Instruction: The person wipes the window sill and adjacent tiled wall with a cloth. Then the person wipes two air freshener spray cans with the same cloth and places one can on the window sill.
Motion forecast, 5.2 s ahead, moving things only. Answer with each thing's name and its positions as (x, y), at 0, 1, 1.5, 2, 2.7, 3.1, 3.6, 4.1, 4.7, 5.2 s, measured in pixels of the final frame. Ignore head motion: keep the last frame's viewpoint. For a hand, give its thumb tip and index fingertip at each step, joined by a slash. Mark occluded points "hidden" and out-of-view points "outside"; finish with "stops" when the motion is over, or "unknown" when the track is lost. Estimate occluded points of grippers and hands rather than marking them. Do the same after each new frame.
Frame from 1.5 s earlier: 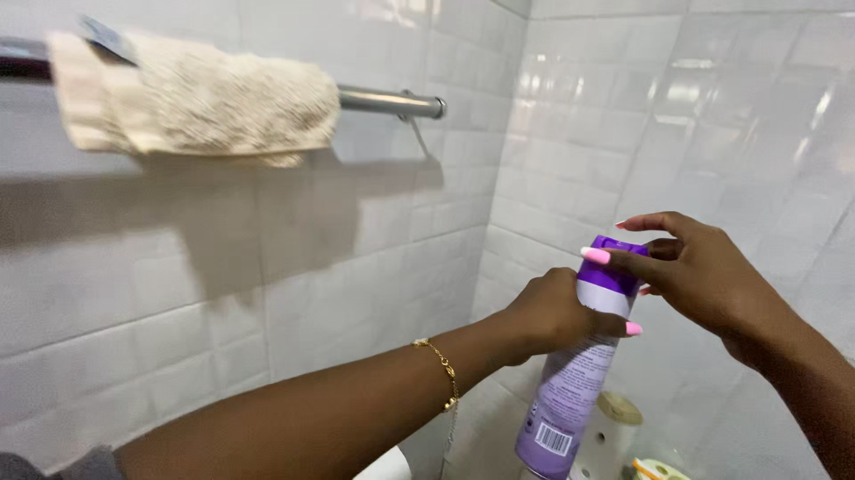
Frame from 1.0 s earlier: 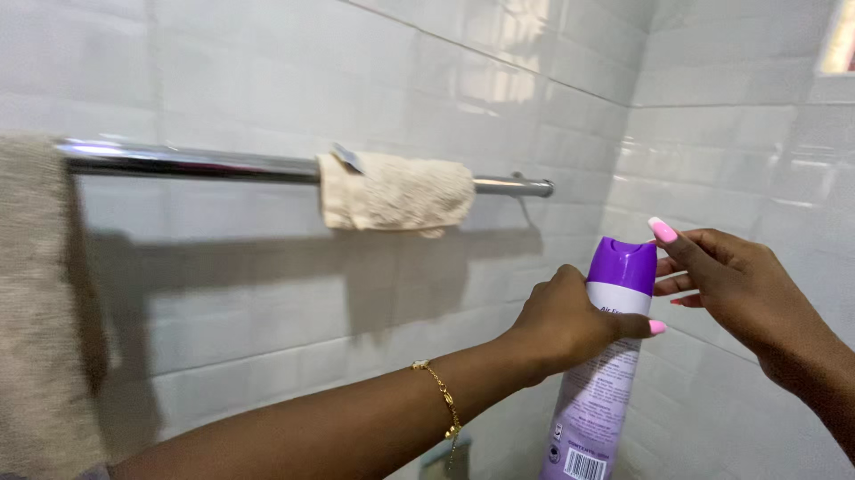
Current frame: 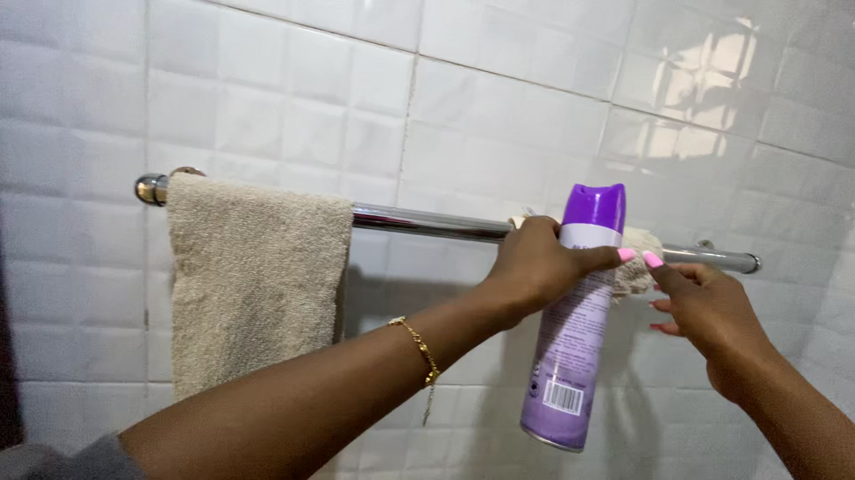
purple lavender air freshener can: (574, 320) (583, 327) (652, 346) outside outside outside outside outside outside (848, 446)
small cream washcloth: (621, 261) (657, 260) (849, 307) outside outside outside (740, 469) outside outside outside
left hand: (628, 260)/(578, 264) (638, 256)/(597, 269) (702, 260)/(683, 290) (797, 390)/(828, 435) outside outside outside outside (733, 436)/(795, 479) (788, 356)/(849, 393)
right hand: (654, 261)/(657, 282) (686, 247)/(678, 246) outside (851, 462)/outside outside outside (767, 470)/(758, 432) outside (812, 470)/(793, 422) outside

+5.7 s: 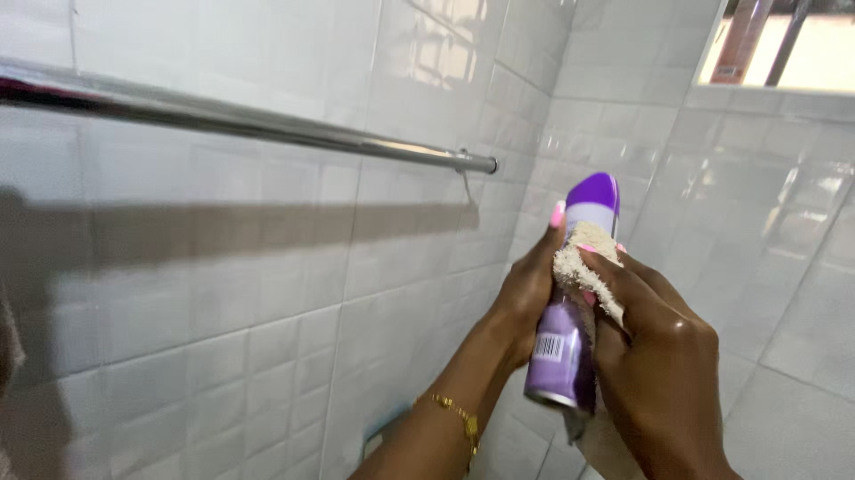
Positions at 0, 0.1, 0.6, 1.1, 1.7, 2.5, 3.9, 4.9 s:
purple lavender air freshener can: (572, 293) (575, 299) (588, 285) (604, 283) (617, 295) (618, 300) (648, 221) (687, 268)
small cream washcloth: (588, 273) (596, 257) (641, 297) (672, 301) (683, 239) (679, 163) (690, 234) (756, 269)
left hand: (556, 213)/(605, 247) (563, 216)/(601, 239) (614, 256)/(575, 196) (638, 247)/(621, 236) (662, 281)/(633, 184) (653, 275)/(648, 191) (645, 122)/(706, 148) (713, 177)/(702, 216)
right hand: (608, 306)/(593, 251) (610, 283)/(600, 231) (641, 243)/(640, 225) (678, 239)/(675, 222) (683, 221)/(683, 160) (680, 229)/(659, 165) (694, 259)/(686, 186) (774, 186)/(783, 146)

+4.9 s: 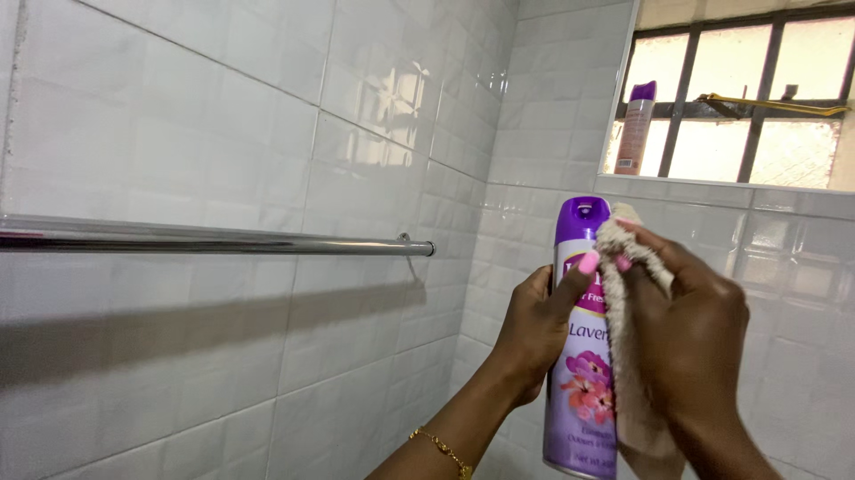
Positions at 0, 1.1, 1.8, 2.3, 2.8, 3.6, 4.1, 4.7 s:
purple lavender air freshener can: (583, 336) (528, 263) (576, 305) (592, 304) (560, 271) (604, 322) (605, 314) (571, 242)
small cream washcloth: (631, 333) (565, 364) (599, 306) (622, 301) (588, 305) (628, 249) (657, 281) (603, 337)
left hand: (585, 262)/(590, 290) (514, 198)/(533, 222) (542, 228)/(580, 256) (575, 233)/(615, 267) (541, 206)/(574, 242) (610, 259)/(598, 280) (628, 242)/(615, 280) (574, 174)/(574, 227)
right hand: (629, 267)/(630, 236) (567, 351)/(546, 305) (600, 295)/(587, 249) (608, 238)/(611, 207) (597, 316)/(597, 270) (618, 208)/(619, 174) (665, 189)/(650, 196) (606, 278)/(623, 260)

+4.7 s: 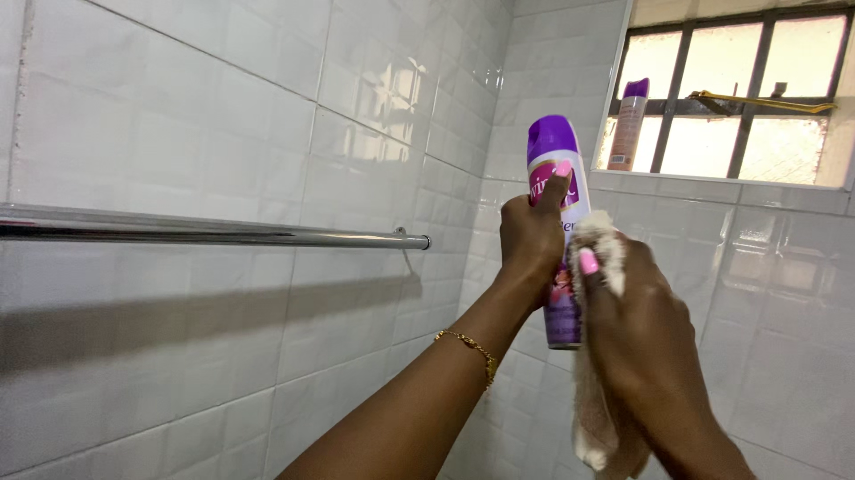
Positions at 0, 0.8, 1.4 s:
purple lavender air freshener can: (564, 233) (568, 254) (527, 284)
small cream washcloth: (594, 327) (611, 368) (634, 327)
left hand: (566, 166)/(567, 219) (550, 227)/(559, 273) (529, 252)/(533, 283)
right hand: (597, 268)/(615, 252) (591, 299)/(597, 311) (620, 337)/(644, 272)

